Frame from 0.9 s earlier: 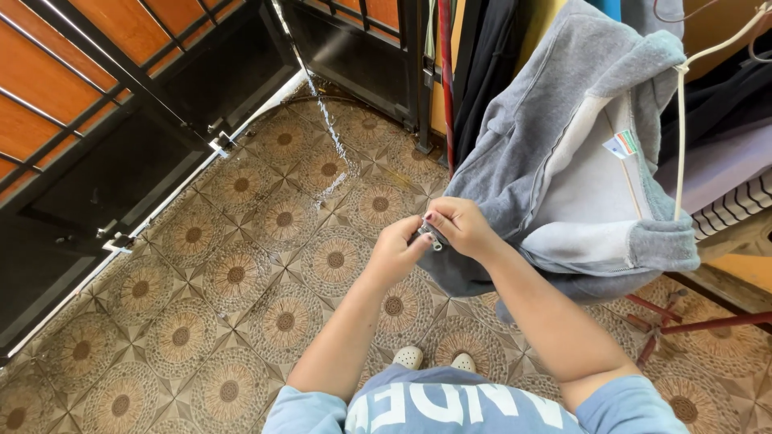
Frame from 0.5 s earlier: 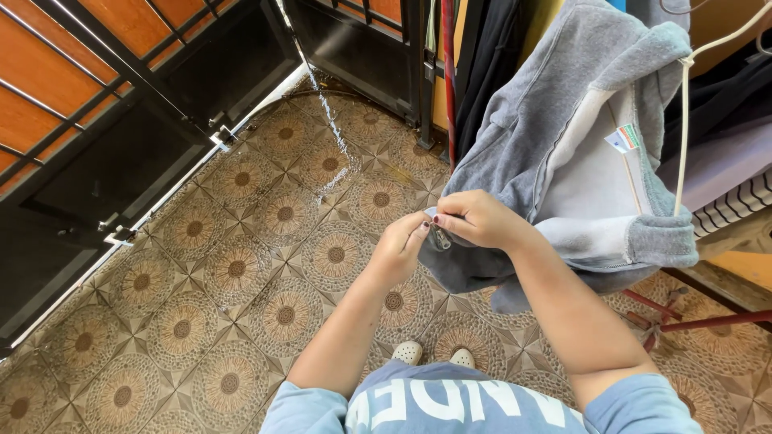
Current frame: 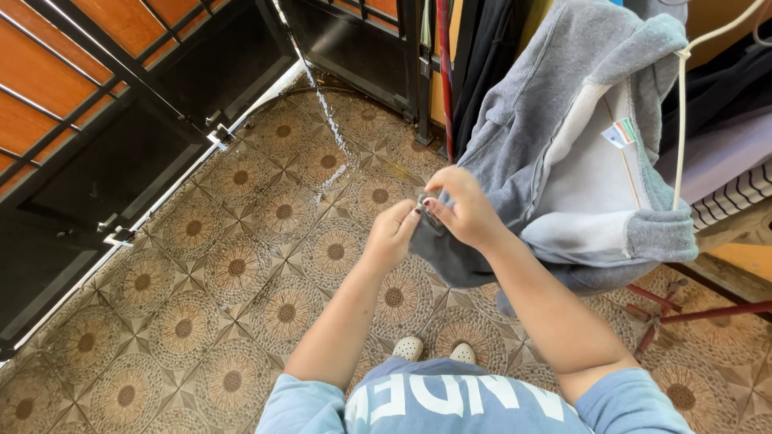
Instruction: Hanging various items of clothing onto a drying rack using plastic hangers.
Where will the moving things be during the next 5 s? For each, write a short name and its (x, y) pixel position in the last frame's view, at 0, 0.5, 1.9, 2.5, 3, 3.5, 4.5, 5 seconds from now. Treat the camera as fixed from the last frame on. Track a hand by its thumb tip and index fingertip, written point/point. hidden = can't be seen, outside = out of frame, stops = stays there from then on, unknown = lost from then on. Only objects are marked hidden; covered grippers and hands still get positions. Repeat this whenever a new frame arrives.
gray zip-up jacket with white hanger: (557, 163) (554, 152) (634, 151) (581, 201) (660, 173) (695, 118) (692, 41) (667, 45)
left hand: (417, 210)/(422, 223) (401, 221)/(405, 229) (589, 58)/outside (545, 74)/(584, 44) (689, 28)/(701, 9) (664, 26)/(651, 26) outside outside
right hand: (423, 198)/(426, 191) (417, 233)/(422, 243) outside outside (749, 183)/(735, 181) (752, 91)/(753, 85) (684, 39)/(690, 42) outside/(714, 3)

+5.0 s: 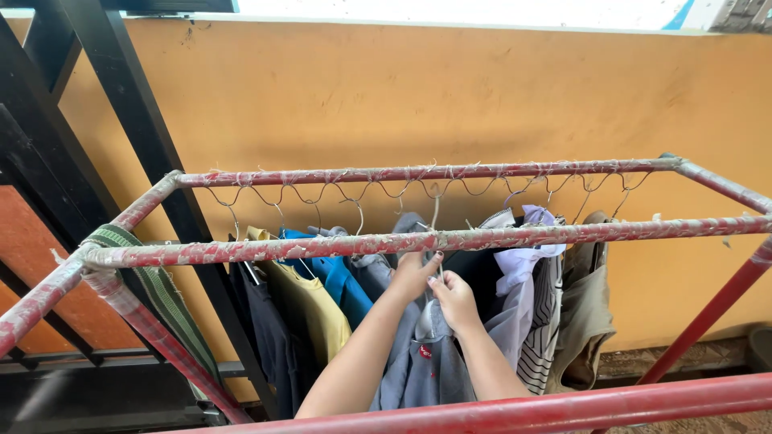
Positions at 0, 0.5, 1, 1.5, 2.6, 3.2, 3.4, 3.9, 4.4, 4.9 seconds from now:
gray zip-up jacket with white hanger: (425, 332) (421, 343) (424, 342) (440, 331) (468, 326) (456, 329) (458, 334) (467, 334) (446, 337) (446, 337)
left hand: (440, 256)/(431, 243) (443, 278)/(429, 263) (437, 295)/(446, 282) (451, 291)/(459, 286) (483, 262)/(481, 268) (483, 269)/(479, 276) (483, 273)/(472, 267) (497, 305)/(475, 288) (519, 361)/(487, 332) outside
right hand: (430, 282)/(433, 291) (442, 294)/(442, 295) (459, 300)/(457, 268) (486, 295)/(495, 298) (536, 295)/(546, 302) (532, 301)/(541, 298) (532, 305)/(540, 303) (534, 312)/(533, 297) (530, 364)/(536, 339) outside

